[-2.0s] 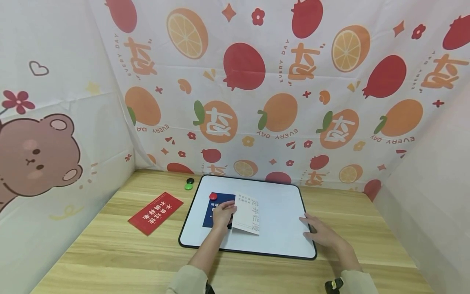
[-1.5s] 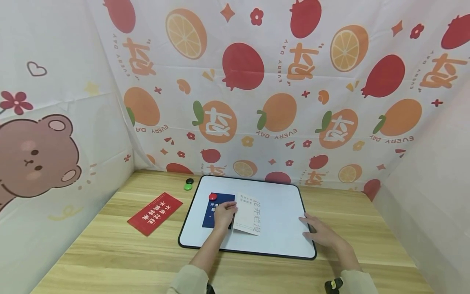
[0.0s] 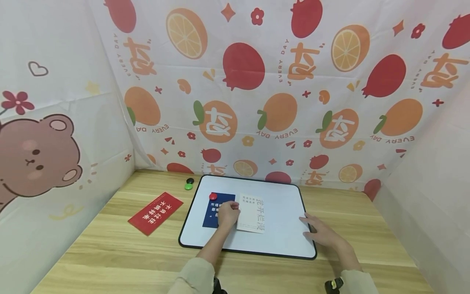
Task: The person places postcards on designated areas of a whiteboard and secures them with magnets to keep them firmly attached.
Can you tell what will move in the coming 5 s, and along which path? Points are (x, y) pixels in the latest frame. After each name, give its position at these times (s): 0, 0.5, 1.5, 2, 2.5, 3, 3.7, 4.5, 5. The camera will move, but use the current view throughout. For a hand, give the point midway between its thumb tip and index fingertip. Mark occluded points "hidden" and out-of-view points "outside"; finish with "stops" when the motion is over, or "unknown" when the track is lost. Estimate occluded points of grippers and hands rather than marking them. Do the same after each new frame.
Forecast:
green round magnet: (188, 186) (188, 186) (188, 186) (188, 186) hidden hidden hidden (196, 186) (206, 186)
left hand: (226, 209) (227, 209) (224, 206) (206, 188) (181, 183) (177, 188) (178, 192) (184, 187) (196, 186)

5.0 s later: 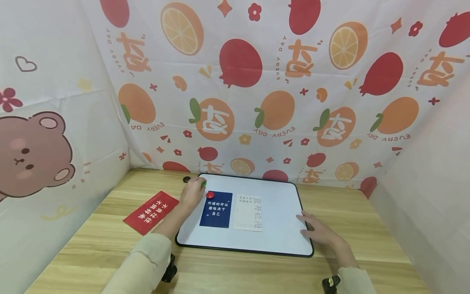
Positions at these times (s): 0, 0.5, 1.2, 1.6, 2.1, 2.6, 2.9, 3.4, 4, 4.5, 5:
green round magnet: (203, 185) (212, 187) (222, 191) (226, 192) (229, 193) (231, 194) (233, 194) (236, 196) (239, 197) stops
left hand: (192, 185) (201, 188) (212, 193) (215, 193) (219, 195) (221, 196) (223, 196) (226, 198) (229, 199) stops

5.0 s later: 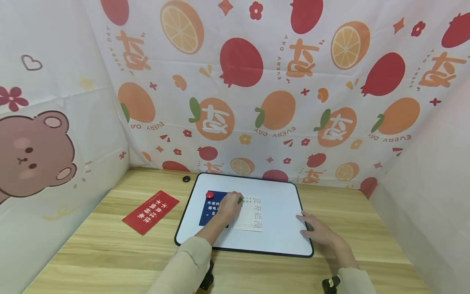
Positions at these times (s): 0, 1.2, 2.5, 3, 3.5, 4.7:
red postcard: (151, 212) (151, 212) (154, 211) (155, 215) (157, 217) (163, 214)
left hand: (230, 202) (202, 199) (128, 217) (119, 220) (124, 223) (132, 222)

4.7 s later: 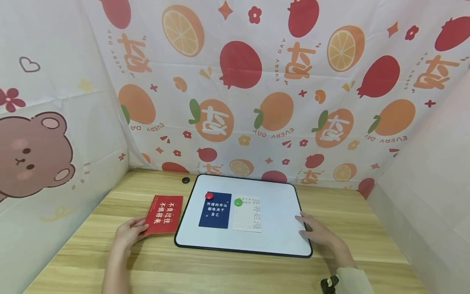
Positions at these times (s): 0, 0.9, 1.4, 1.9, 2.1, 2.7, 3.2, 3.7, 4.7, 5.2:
red postcard: (163, 215) (175, 210) (189, 206) (198, 204) (201, 204) (214, 208) (219, 209) (228, 204) (245, 207) (250, 209)
left hand: (132, 223) (147, 219) (158, 215) (169, 213) (173, 213) (186, 216) (192, 216) (202, 211) (218, 213) (223, 214)

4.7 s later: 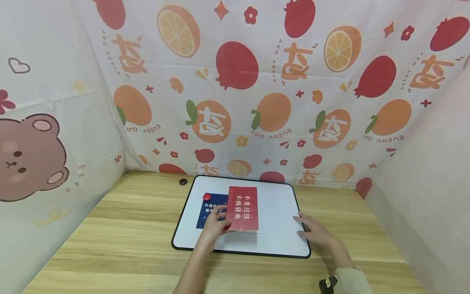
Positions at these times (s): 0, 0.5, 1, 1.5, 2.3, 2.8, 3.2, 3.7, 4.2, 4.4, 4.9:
red postcard: (242, 208) (248, 210) (255, 211) (258, 213) (268, 214) (272, 216) (274, 217) stops
left hand: (216, 215) (221, 216) (229, 217) (233, 218) (243, 218) (249, 219) stops

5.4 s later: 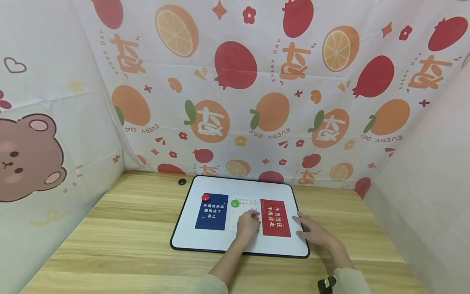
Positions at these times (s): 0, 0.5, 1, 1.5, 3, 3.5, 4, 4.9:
black round magnet: (181, 181) (181, 181) (181, 181) (181, 181) (181, 187) (182, 188) (192, 184) (204, 184)
left hand: (247, 219) (216, 198) (184, 184) (166, 187) (167, 189) (170, 188) (178, 185) (193, 185)

